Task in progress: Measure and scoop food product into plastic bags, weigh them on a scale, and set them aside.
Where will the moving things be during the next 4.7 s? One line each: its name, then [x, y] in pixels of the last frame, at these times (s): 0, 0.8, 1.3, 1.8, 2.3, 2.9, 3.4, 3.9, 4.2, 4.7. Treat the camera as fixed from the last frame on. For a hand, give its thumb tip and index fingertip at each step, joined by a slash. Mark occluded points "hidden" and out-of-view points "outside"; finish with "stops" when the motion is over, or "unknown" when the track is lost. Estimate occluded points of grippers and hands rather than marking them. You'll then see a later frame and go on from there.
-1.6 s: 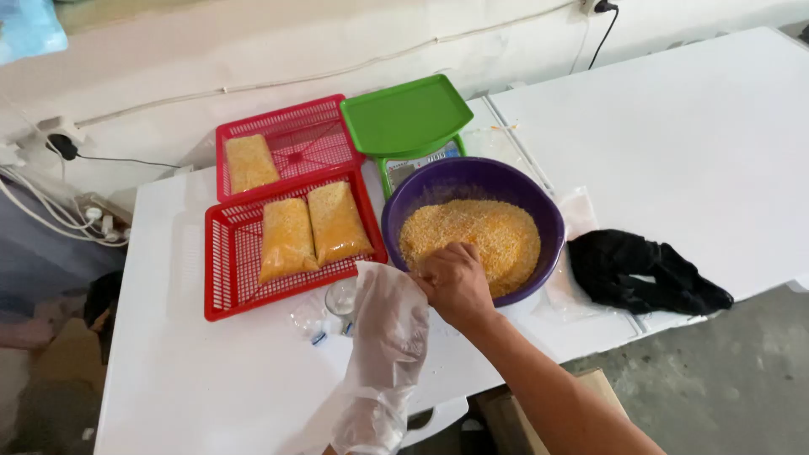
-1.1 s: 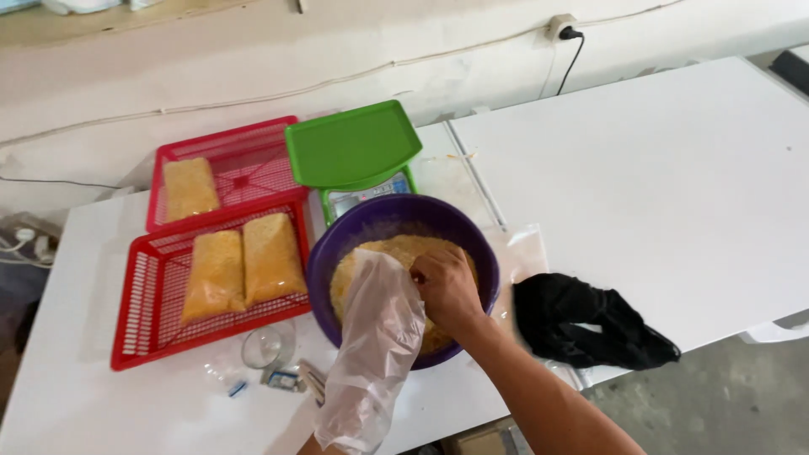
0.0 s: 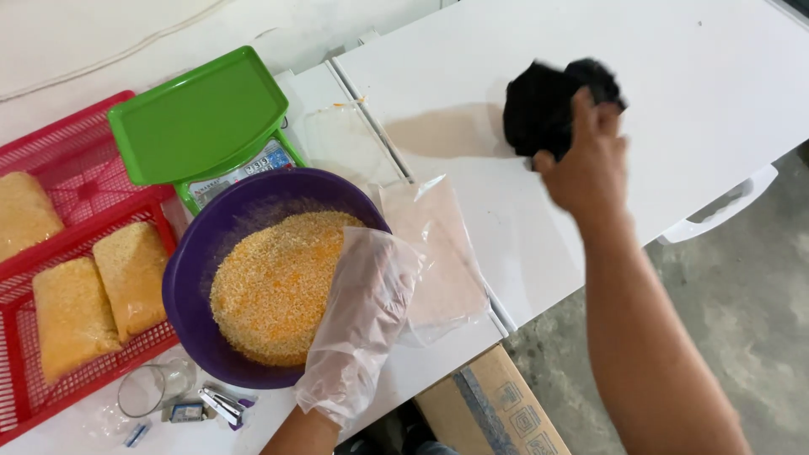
black cloth: [556, 107] [544, 138] stops
clear plastic bag: hidden hidden hidden [438, 281] [479, 203] [292, 323] [239, 327] [218, 292] [220, 282] [205, 284]
stack of clear plastic bags: [436, 259] [436, 259] [430, 244] [423, 264] [433, 308] [419, 322] stops
left hand: [392, 262]/[390, 257] [395, 284]/[388, 270] [395, 289]/[390, 272] [390, 289]/[385, 263] [362, 263]/[365, 238] [215, 295]/[256, 281] [129, 316]/[159, 322] [176, 302]/[190, 304] [141, 263]/[146, 227] [151, 266]/[187, 231]
right hand: [540, 161]/[587, 91] [429, 312]/[427, 303] [432, 303]/[439, 301] [441, 291]/[437, 293] [498, 174]/[484, 195] [296, 387]/[260, 383] [302, 248]/[305, 273] [239, 219]/[228, 211] [238, 212]/[247, 218] [209, 246]/[205, 242]

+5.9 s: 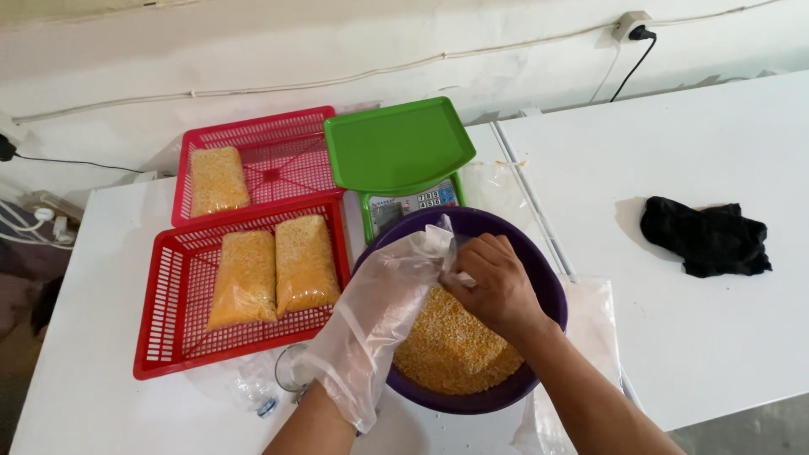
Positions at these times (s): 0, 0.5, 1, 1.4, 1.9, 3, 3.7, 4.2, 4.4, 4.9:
clear plastic bag: [445, 272] [444, 266] [440, 273] [337, 248] [208, 346] [404, 269] [450, 236] [445, 256] [443, 276] [435, 283]
clear plastic funnel: [252, 385] [252, 385] [252, 385] hidden hidden [392, 289] [463, 227] [450, 255] [446, 275] [440, 281]
left hand: [428, 266]/[438, 250] [405, 265]/[413, 254] [399, 248]/[408, 247] [280, 257]/[290, 252] [162, 344]/[177, 337] [373, 247]/[380, 253] [433, 265]/[395, 173] [462, 318]/[478, 244] [464, 322]/[474, 264] [392, 261]/[407, 289]
right hand: [447, 276]/[464, 275] [475, 258]/[486, 260] [448, 266]/[454, 222] [372, 293]/[387, 252] [260, 403]/[241, 366] [422, 311]/[416, 297] [475, 266]/[473, 251] [472, 309]/[462, 308] [465, 320]/[449, 307] [467, 316]/[459, 306]

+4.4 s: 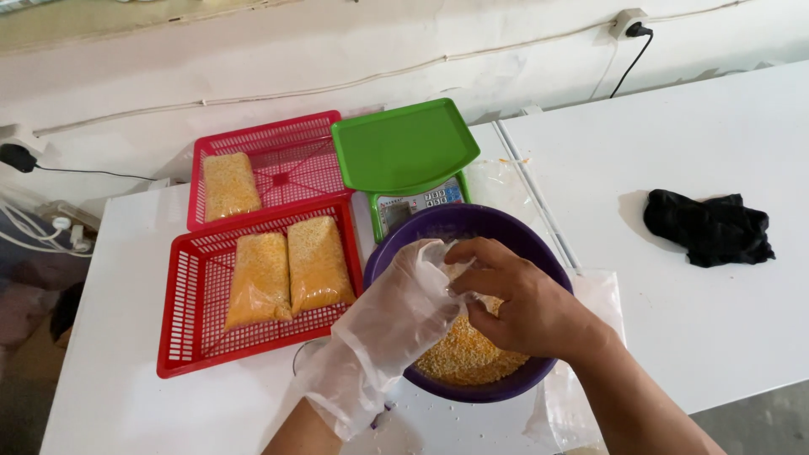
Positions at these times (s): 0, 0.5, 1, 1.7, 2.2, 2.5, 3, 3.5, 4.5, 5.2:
clear plastic bag: [449, 265] [441, 273] [423, 280] [396, 253] [404, 259] [433, 245] [432, 239] [431, 258] [454, 275] [460, 268]
clear plastic funnel: [451, 265] [446, 273] [422, 282] [377, 244] [386, 256] [419, 238] [423, 233] [424, 250] [454, 265] [460, 259]
drinking glass: [310, 359] [310, 359] [310, 359] [348, 343] [374, 332] [430, 311] [508, 239] [484, 278] [488, 238] [496, 225]
left hand: [469, 308]/[478, 252] [400, 252]/[415, 280] [399, 267]/[398, 268] [339, 245]/[341, 247] [362, 254]/[364, 252] [384, 238]/[383, 243] [398, 237]/[394, 234] [414, 259]/[405, 251] [430, 261]/[428, 270] [433, 256]/[431, 253]
right hand: [471, 307]/[455, 295] [473, 304]/[464, 294] [446, 312]/[428, 295] [340, 397]/[341, 367] [352, 372]/[341, 327] [414, 339]/[442, 310] [515, 271]/[491, 235] [478, 300]/[468, 268] [477, 253]/[510, 221] [480, 247]/[518, 201]

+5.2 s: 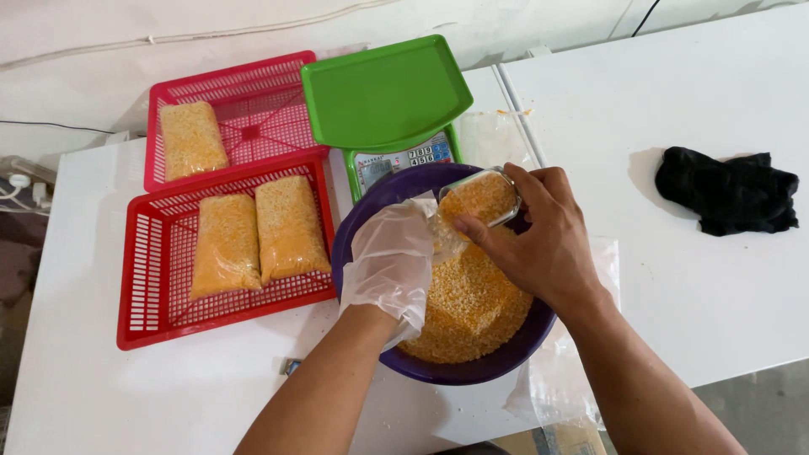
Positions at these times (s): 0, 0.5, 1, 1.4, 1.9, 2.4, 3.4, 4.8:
clear plastic bag: [445, 243] [447, 246] [447, 249] [448, 250] [447, 250] [458, 236] [450, 206] [414, 208]
clear plastic funnel: [442, 235] [446, 235] [446, 235] [444, 235] [445, 232] [448, 221] [455, 175] [408, 178]
drinking glass: [479, 201] [481, 193] [482, 189] [480, 188] [476, 185] [516, 172] [477, 249] [455, 268]
left hand: [414, 229]/[413, 225] [418, 224]/[416, 223] [419, 226]/[415, 228] [417, 224]/[415, 225] [419, 227]/[414, 224] [442, 230]/[412, 208] [384, 166]/[375, 161] [363, 153]/[354, 142]
right hand: [462, 225]/[510, 170] [463, 225]/[515, 158] [461, 223]/[512, 152] [456, 224]/[509, 148] [452, 230]/[502, 147] [485, 203]/[553, 142] [453, 259]/[465, 220] [444, 282]/[443, 248]

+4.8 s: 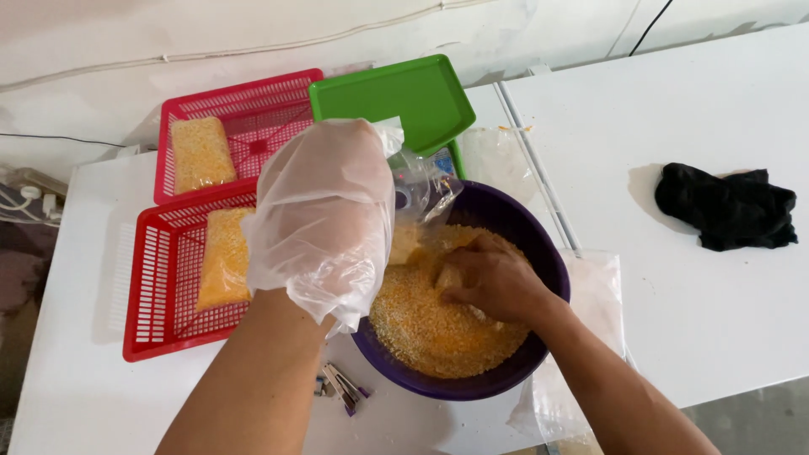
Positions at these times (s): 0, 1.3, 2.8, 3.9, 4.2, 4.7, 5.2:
clear plastic bag: [417, 221] [423, 242] [452, 273] [458, 282] stops
clear plastic funnel: [411, 192] [420, 229] [449, 254] [455, 262] stops
drinking glass: [458, 281] [467, 292] [489, 224] [492, 223] [489, 220] stops
left hand: [367, 168]/[359, 157] [383, 204]/[379, 213] [417, 252]/[416, 255] [430, 252]/[428, 258] [432, 250]/[431, 258] [422, 258]/[420, 258] [423, 251]/[425, 252]
right hand: [446, 294]/[446, 260] [465, 271]/[459, 267] [472, 221]/[492, 193] [466, 229]/[492, 184] [461, 236]/[487, 184] [456, 242]/[483, 187] [447, 254]/[473, 196]

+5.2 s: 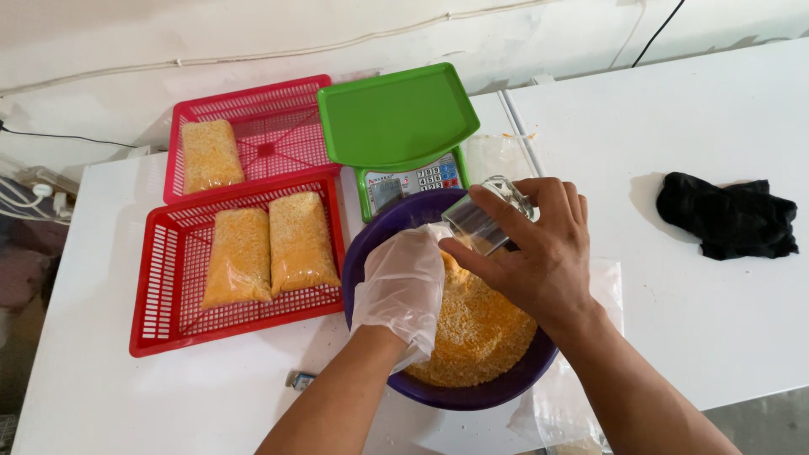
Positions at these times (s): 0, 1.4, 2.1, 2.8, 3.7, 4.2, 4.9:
clear plastic bag: [456, 278] [446, 241] [439, 246] [416, 253] [439, 315] [446, 320] [439, 326]
clear plastic funnel: [454, 260] [446, 199] [437, 210] [409, 231] [437, 303] [444, 308] [439, 310]
drinking glass: [488, 216] [487, 230] [456, 275] [460, 296] [498, 270] [485, 280] [483, 284]
left hand: [427, 248]/[428, 249] [396, 183]/[389, 168] [382, 194]/[376, 182] [368, 213]/[365, 213] [405, 296]/[416, 280] [409, 295]/[408, 287] [409, 299]/[408, 291]
right hand: [450, 250]/[476, 193] [474, 249]/[490, 220] [439, 284]/[451, 266] [462, 273]/[452, 245] [517, 243]/[505, 244] [496, 258]/[506, 255] [482, 274]/[511, 254]

